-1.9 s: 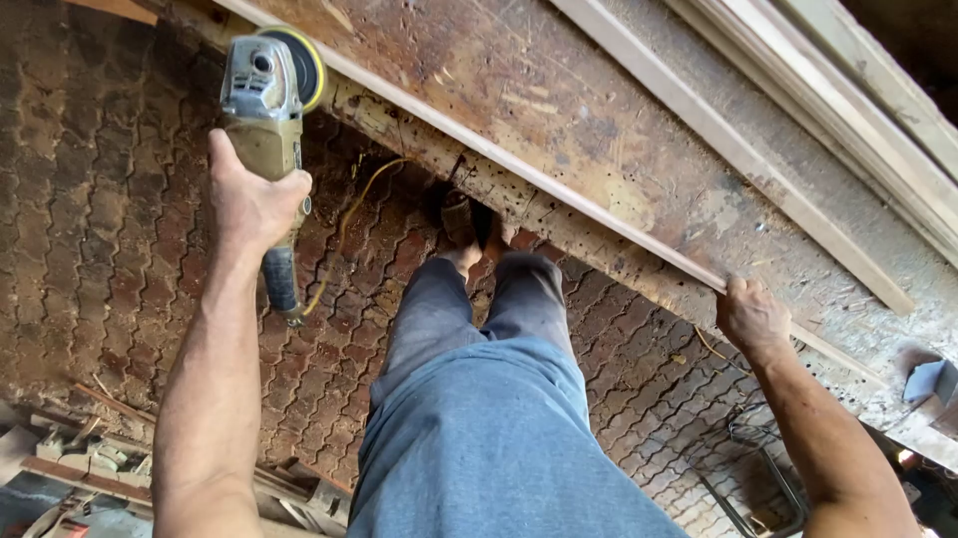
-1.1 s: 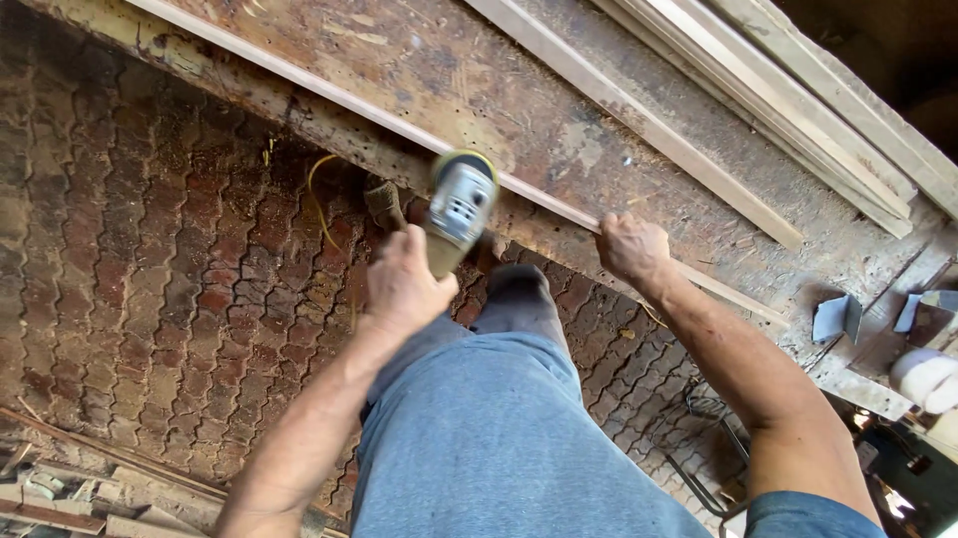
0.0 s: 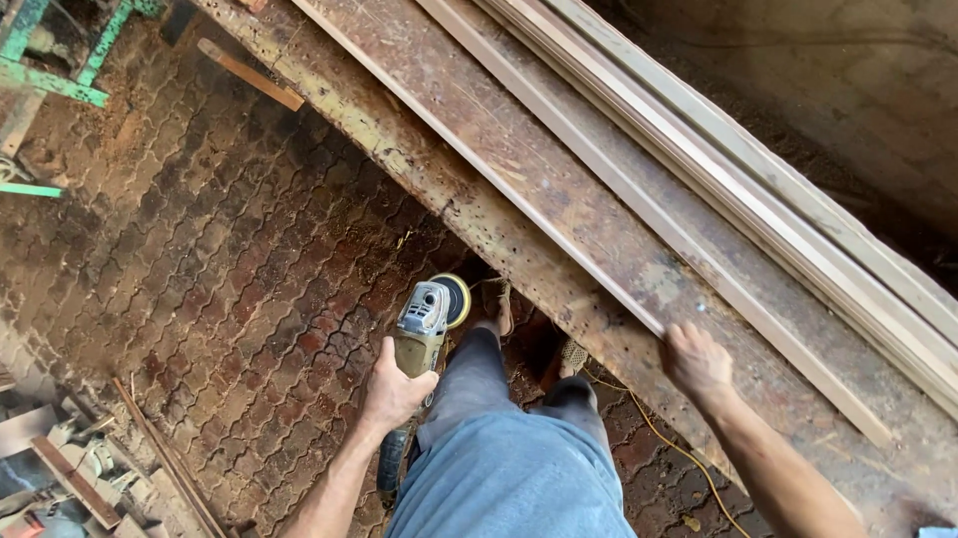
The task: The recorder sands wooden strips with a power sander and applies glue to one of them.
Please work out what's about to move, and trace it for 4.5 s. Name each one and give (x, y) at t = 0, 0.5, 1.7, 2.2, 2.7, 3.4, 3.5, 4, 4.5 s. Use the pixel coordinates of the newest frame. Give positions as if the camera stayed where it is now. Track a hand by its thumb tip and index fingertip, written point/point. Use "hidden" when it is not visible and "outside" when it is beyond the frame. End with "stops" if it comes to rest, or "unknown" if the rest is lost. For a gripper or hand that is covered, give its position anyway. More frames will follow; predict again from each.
power sander with yellow disc: (416, 351) (353, 186) (553, 341) (541, 333) (499, 284) (696, 477) (703, 483) (638, 425) (483, 271)
long thin wooden molding strip: (509, 191) (518, 206) (521, 213) (520, 218) (557, 256) (602, 295) (607, 294) (550, 242) (530, 227)
left hand: (428, 376)/(409, 348) (355, 215)/(342, 189) (536, 372)/(529, 319) (534, 366)/(519, 333) (503, 317)/(485, 280) (672, 509)/(677, 465) (683, 516)/(686, 472) (619, 460)/(614, 421) (492, 306)/(472, 270)
right hand: (662, 338)/(678, 348) (637, 358)/(659, 345) (663, 390)/(684, 402) (723, 436)/(726, 425) (757, 462)/(759, 461) (741, 447)/(742, 441) (744, 447)/(745, 442) (747, 454)/(746, 451) (746, 439)/(747, 435)

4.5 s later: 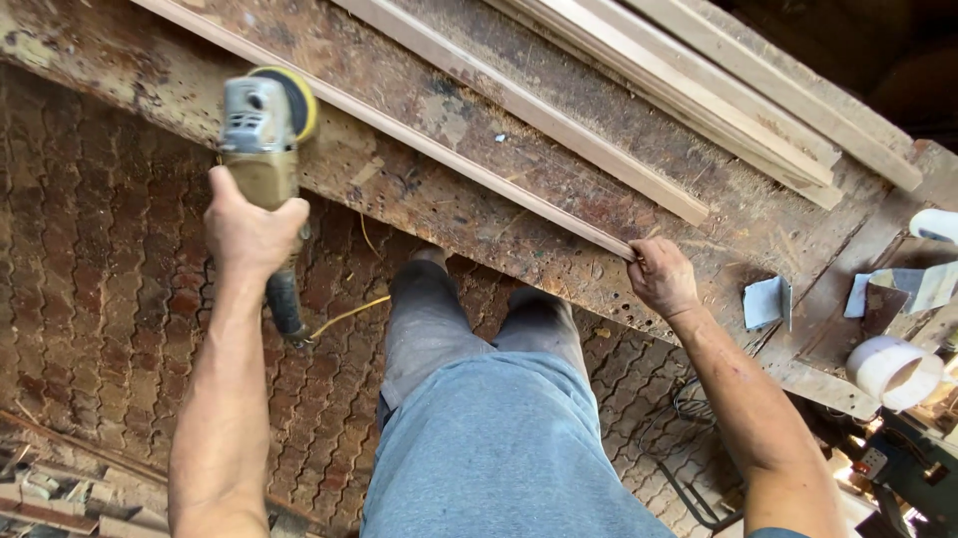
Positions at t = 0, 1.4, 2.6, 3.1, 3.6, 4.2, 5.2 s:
power sander with yellow disc: (265, 172) (295, 375) (79, 244) outside outside (85, 1) outside
long thin wooden molding strip: (352, 105) (309, 80) (242, 34) (281, 36) (291, 75) (224, 18) (255, 36)
left hand: (294, 210)/(255, 175) (325, 381)/(294, 374) (89, 250)/(80, 249) outside outside (51, 41)/outside outside
right hand: (635, 256)/(635, 252) (617, 252)/(622, 242) (337, 104)/(360, 89) (384, 105)/(409, 107) (378, 133)/(401, 136) (379, 114)/(395, 128) (376, 104)/(394, 101)

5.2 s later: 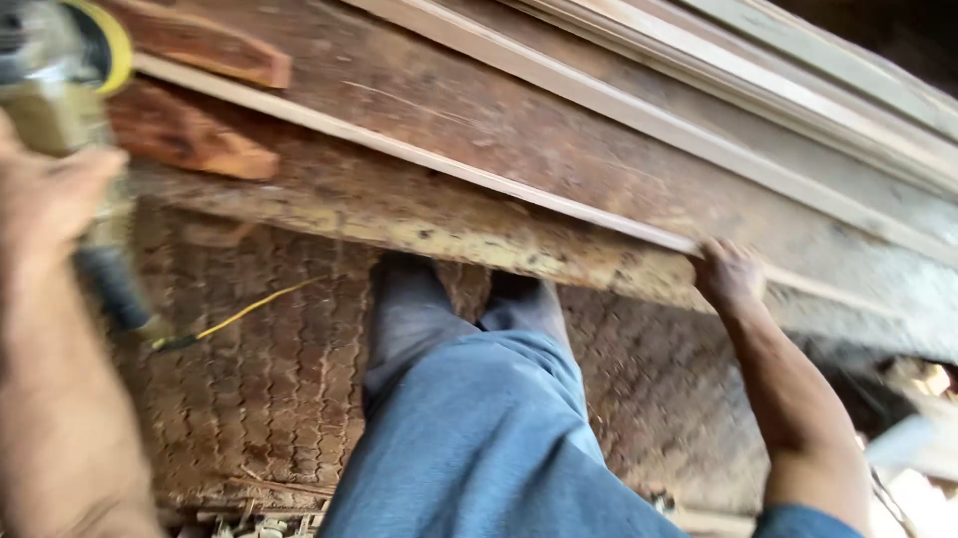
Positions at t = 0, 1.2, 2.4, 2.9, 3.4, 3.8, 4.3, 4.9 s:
power sander with yellow disc: (67, 127) (478, 314) (764, 350) (722, 342) (814, 349) (813, 350) (827, 354) (844, 356)
long thin wooden molding strip: (509, 187) (505, 220) (609, 249) (607, 230) (722, 272) (772, 293) stops
left hand: (109, 160)/(36, 114) (501, 342)/(465, 312) (763, 389)/(747, 367) (726, 365)/(713, 356) (810, 380)/(803, 363) (813, 379)/(804, 367) (824, 381)/(820, 369) (838, 384)/(833, 362)
right hand: (690, 258)/(702, 252) (813, 282)/(812, 278) (832, 308)/(835, 301) (838, 299)/(836, 298) (826, 301)/(831, 298) (838, 310)/(849, 303) stops

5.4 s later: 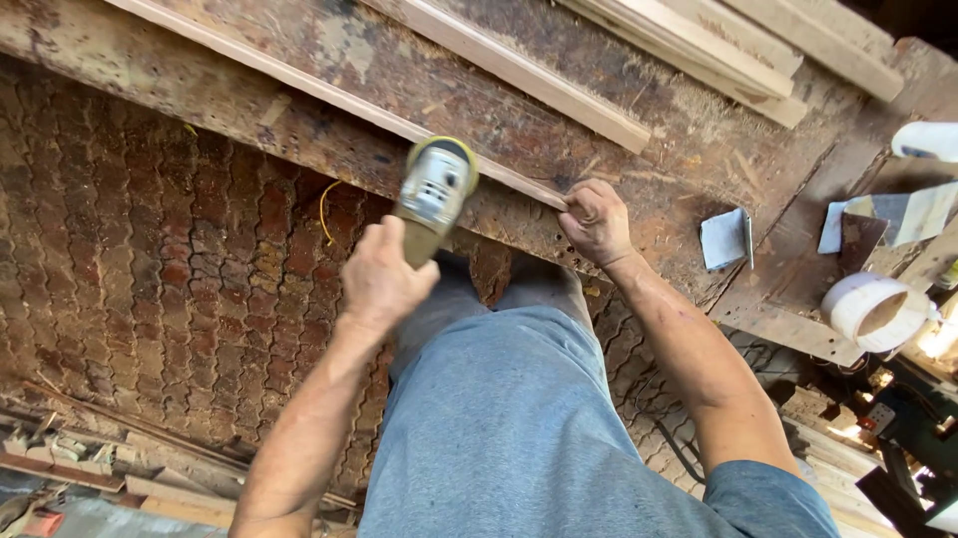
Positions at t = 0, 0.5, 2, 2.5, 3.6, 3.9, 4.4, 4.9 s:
power sander with yellow disc: (425, 220) (200, 298) (80, 275) outside outside outside outside outside
long thin wooden molding strip: (292, 76) (221, 39) (295, 81) (223, 40) outside outside outside outside
left hand: (424, 265)/(398, 230) (237, 307)/(177, 262) (95, 285)/(89, 278) outside outside outside outside outside
right hand: (566, 211)/(570, 203) (528, 193)/(537, 178) (456, 171)/(473, 117) (258, 56)/(275, 33) outside outside outside outside

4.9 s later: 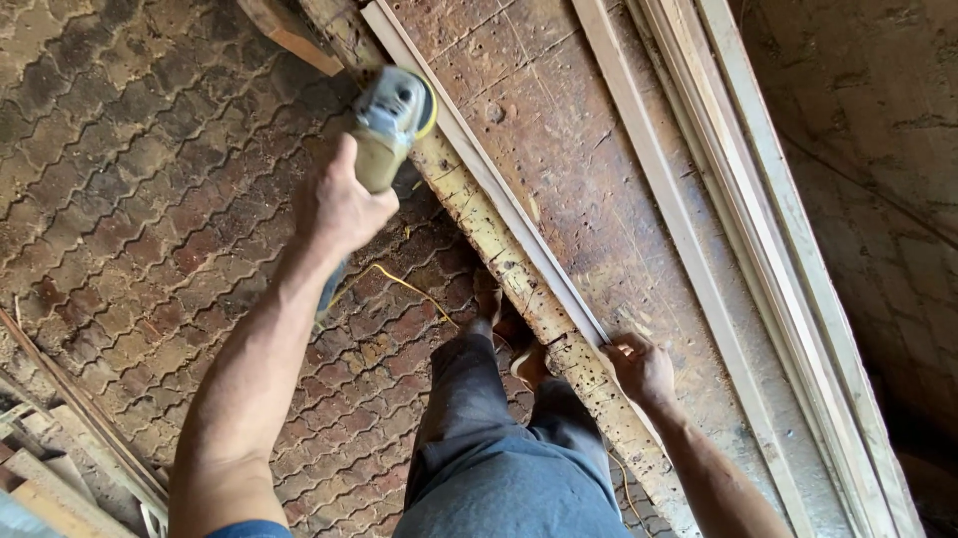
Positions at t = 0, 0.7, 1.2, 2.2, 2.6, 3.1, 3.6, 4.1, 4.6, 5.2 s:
power sander with yellow disc: (380, 149) (406, 180) (520, 351) (350, 96) (446, 220) (508, 352) (500, 306) (564, 385) (602, 500) (586, 467)
long thin wooden molding strip: (560, 284) (565, 312) (576, 319) (557, 293) (556, 295) (578, 348) (560, 323) (588, 348) (621, 388) (595, 351)
left hand: (380, 191)/(358, 149) (401, 216)/(386, 178) (507, 389)/(498, 346) (358, 125)/(336, 65) (436, 260)/(426, 219) (498, 389)/(487, 360) (492, 340)/(482, 304) (546, 416)/(546, 388) (590, 524)/(587, 503) (569, 498)/(564, 477)
right hand: (606, 348)/(608, 344) (597, 354)/(600, 349) (594, 347)/(596, 342) (591, 347)/(591, 344) (583, 339)/(584, 334) (615, 401)/(628, 376) outside outside (669, 522)/(669, 518) outside

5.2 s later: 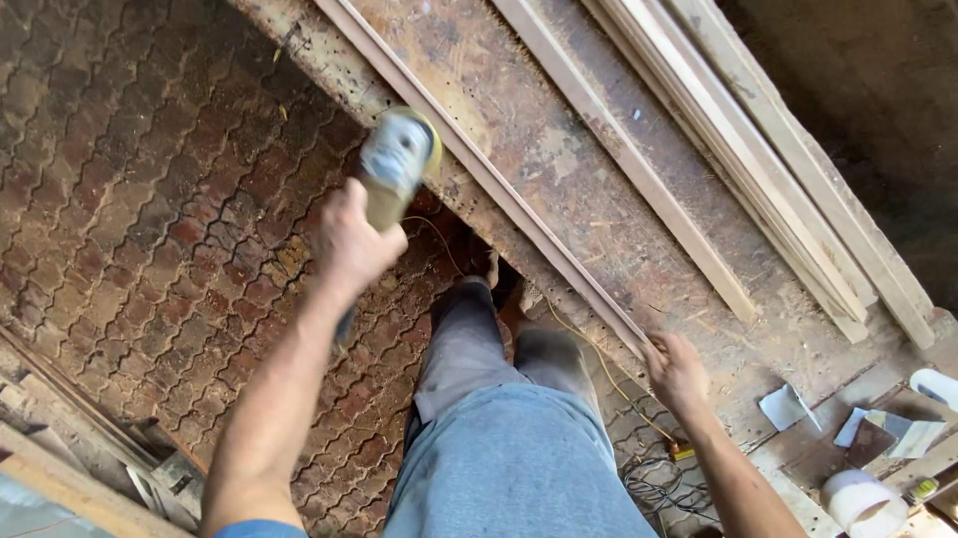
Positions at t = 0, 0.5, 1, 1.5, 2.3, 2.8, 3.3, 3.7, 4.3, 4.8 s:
power sander with yellow disc: (389, 187) (318, 101) (467, 224) (595, 354) (539, 329) (591, 376) (665, 424) (414, 475) (155, 340) outside
long thin wooden molding strip: (457, 145) (462, 155) (508, 176) (540, 195) hidden hidden hidden (472, 147) (353, 56) (341, 64)
left hand: (388, 231)/(367, 203) (324, 132)/(299, 95) (469, 266)/(449, 232) (584, 392)/(573, 360) (545, 362)/(521, 339) (587, 411)/(571, 388) (662, 468)/(648, 426) (450, 507)/(410, 478) (165, 355)/(177, 318) outside
right hand: (639, 349)/(646, 340) (674, 383)/(682, 378) (664, 351)/(669, 346) (653, 333)/(652, 325) unknown

